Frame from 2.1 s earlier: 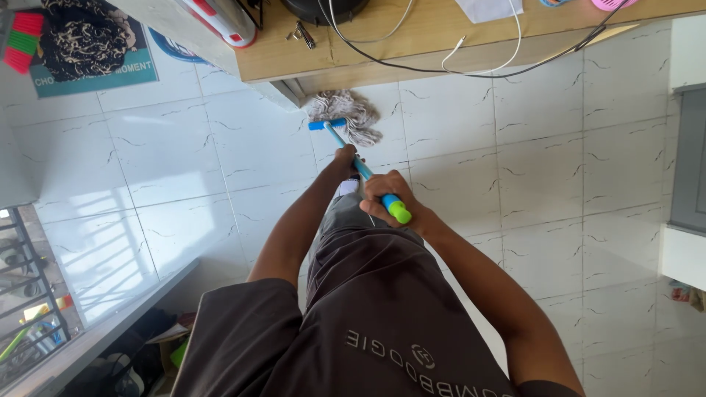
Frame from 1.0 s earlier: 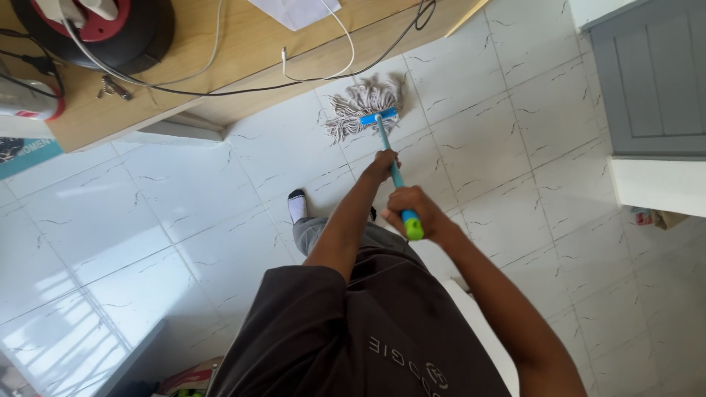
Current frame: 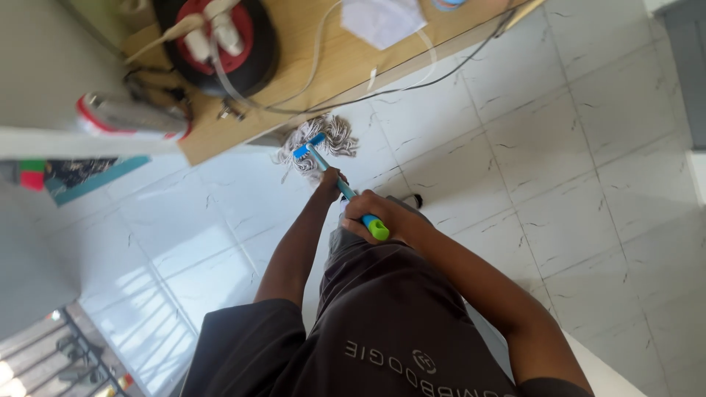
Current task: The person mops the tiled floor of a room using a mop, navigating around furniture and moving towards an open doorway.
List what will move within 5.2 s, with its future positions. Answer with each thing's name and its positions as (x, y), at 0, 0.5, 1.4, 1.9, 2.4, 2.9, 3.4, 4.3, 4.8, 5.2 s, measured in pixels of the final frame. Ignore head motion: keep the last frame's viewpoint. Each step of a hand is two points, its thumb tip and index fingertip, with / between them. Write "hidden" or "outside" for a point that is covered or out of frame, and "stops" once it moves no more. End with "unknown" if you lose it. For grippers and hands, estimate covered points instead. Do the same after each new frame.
string mop with blue handle: (336, 181) (439, 143) (428, 137) (403, 147) (428, 190) (492, 304) (507, 368) (427, 375) (477, 366) (475, 371)
left hand: (341, 163)/(343, 166) (437, 130)/(439, 133) (403, 153)/(400, 145) (427, 222)/(436, 177) (433, 282)/(416, 265) (481, 372)/(473, 354) outside outside outside outside
right hand: (345, 225)/(360, 228) (444, 188)/(461, 194) (425, 151)/(436, 161) (396, 171)/(395, 164) (405, 184)/(399, 190) (452, 277)/(458, 281) (471, 330)/(474, 331) (407, 328)/(406, 327) (451, 317)/(447, 317) (453, 321)/(447, 322)

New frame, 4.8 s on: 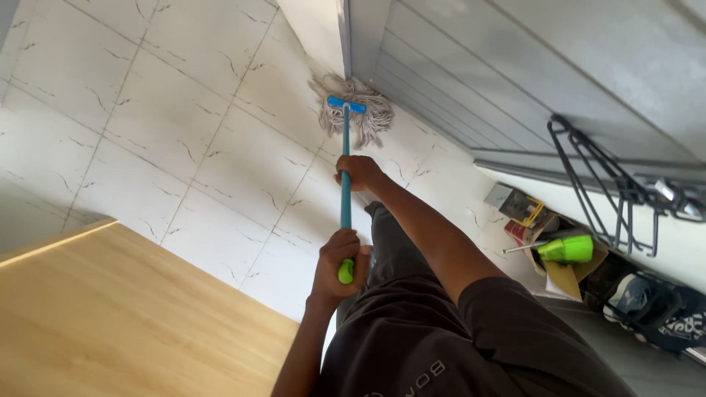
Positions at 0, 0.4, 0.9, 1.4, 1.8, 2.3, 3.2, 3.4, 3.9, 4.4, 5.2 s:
string mop with blue handle: (346, 174) (354, 169) (414, 220) (398, 211) (337, 183) (275, 266) (266, 318) (288, 275) (308, 199) (299, 232) outside
left hand: (365, 245)/(361, 260) (359, 226)/(348, 242) (414, 288)/(396, 297) (371, 271)/(366, 282) (334, 253)/(338, 267) (283, 331)/(294, 340) (255, 388)/(267, 382) (292, 335)/(293, 328) (329, 192)/(325, 180) (329, 213)/(323, 200) (308, 368)/(297, 363)
right hand: (339, 176)/(344, 176) (342, 171)/(349, 170) (399, 208)/(404, 210) (382, 209)/(387, 207) (340, 185)/(346, 184) (292, 251)/(297, 247) (295, 290)/(288, 282) (312, 254)/(305, 246) (330, 204)/(297, 185) (300, 304)/(299, 296) outside

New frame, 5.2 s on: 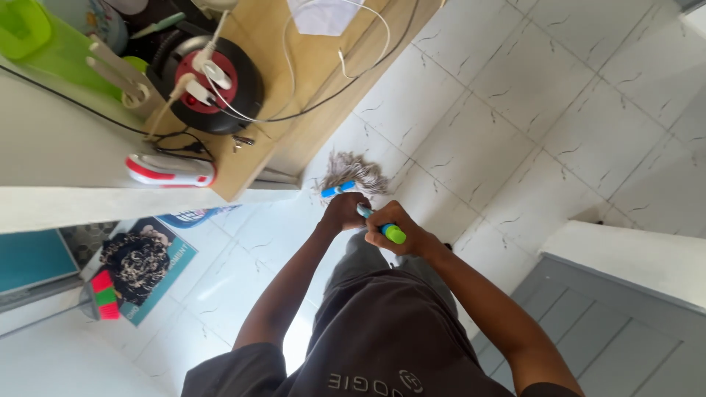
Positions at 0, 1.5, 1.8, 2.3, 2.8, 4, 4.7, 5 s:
string mop with blue handle: (361, 207) (520, 376) (514, 390) (552, 373) (525, 394) outside (510, 391) (477, 355)
left hand: (367, 224)/(368, 211) (482, 360)/(494, 352) outside outside outside outside outside outside
right hand: (368, 239)/(383, 240) outside (495, 380)/(499, 383) (497, 327)/(503, 329) (488, 349)/(487, 352) (422, 377)/(416, 380) (479, 348)/(471, 354) (449, 321)/(441, 325)

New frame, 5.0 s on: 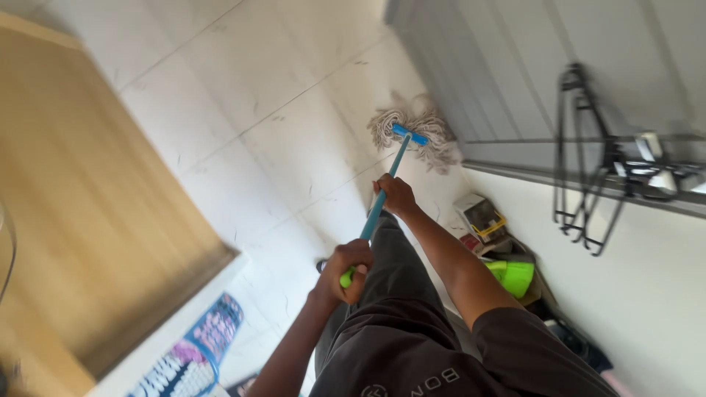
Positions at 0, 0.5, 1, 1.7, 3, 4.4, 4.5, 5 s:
string mop with blue handle: (387, 185) (269, 292) (268, 309) (282, 268) (235, 349) (425, 254) (416, 244) (351, 141)
left hand: (364, 273)/(361, 271) (289, 389)/(294, 384) outside (286, 367)/(289, 366) outside (444, 339)/(435, 344) (437, 333)/(425, 342) (355, 214)/(352, 226)
right hand: (374, 184)/(380, 191) (271, 279)/(277, 275) (285, 290)/(289, 284) (311, 240)/(310, 238) (273, 320)/(266, 319) (407, 241)/(411, 236) (398, 233)/(401, 230) (340, 146)/(345, 146)

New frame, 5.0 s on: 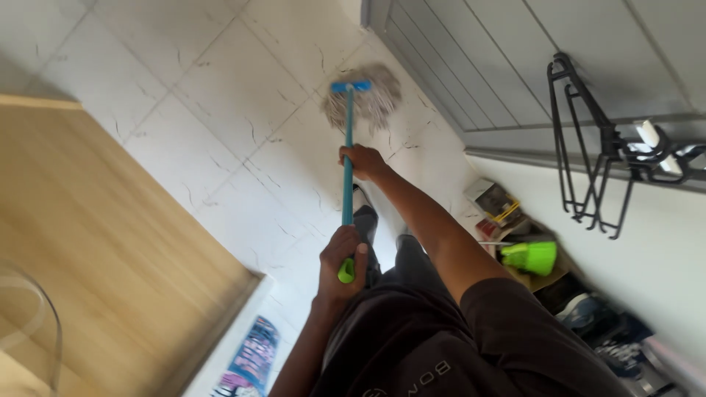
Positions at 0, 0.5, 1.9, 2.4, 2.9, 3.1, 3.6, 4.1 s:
string mop with blue handle: (349, 162) (383, 159) (488, 265) (435, 282) outside outside outside (306, 389)
left hand: (364, 244)/(364, 257) (389, 220)/(381, 232) (514, 353)/(509, 352) (443, 373)/(444, 379) outside outside outside (326, 341)/(322, 338)
right hand: (339, 162)/(344, 161) (362, 157)/(366, 156) (452, 235)/(456, 234) (416, 259)/(423, 254) (327, 364)/(324, 350) outside outside outside

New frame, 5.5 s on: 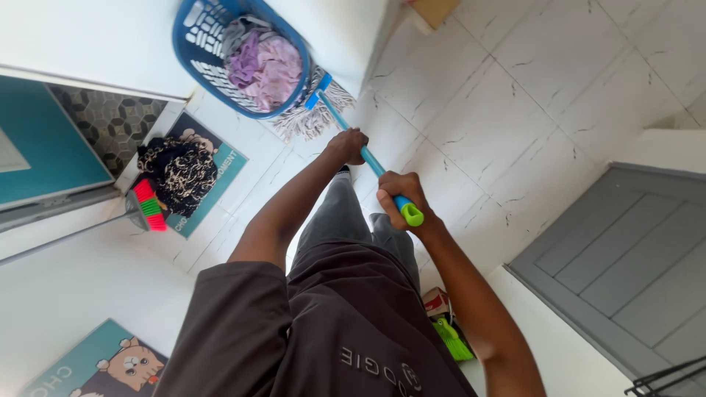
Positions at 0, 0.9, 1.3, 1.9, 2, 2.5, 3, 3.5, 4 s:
string mop with blue handle: (356, 143) (475, 223) (465, 202) (433, 195) (443, 205) (507, 268) (572, 292) (549, 317) (478, 280)
left hand: (361, 157)/(362, 150) (447, 225)/(458, 218) (400, 179)/(415, 169) (435, 292)/(428, 278) (446, 304)/(438, 289) (516, 332)/(521, 318) (583, 357)/(586, 343) (569, 364)/(572, 353) (497, 308)/(492, 296)
right hand: (380, 194)/(387, 201) (444, 271)/(467, 277) (412, 218)/(429, 227) (395, 190)/(400, 185) (401, 195)/(406, 191) (459, 234)/(461, 235) (523, 257)/(519, 260) (501, 278)/(498, 279) (437, 243)/(440, 240)

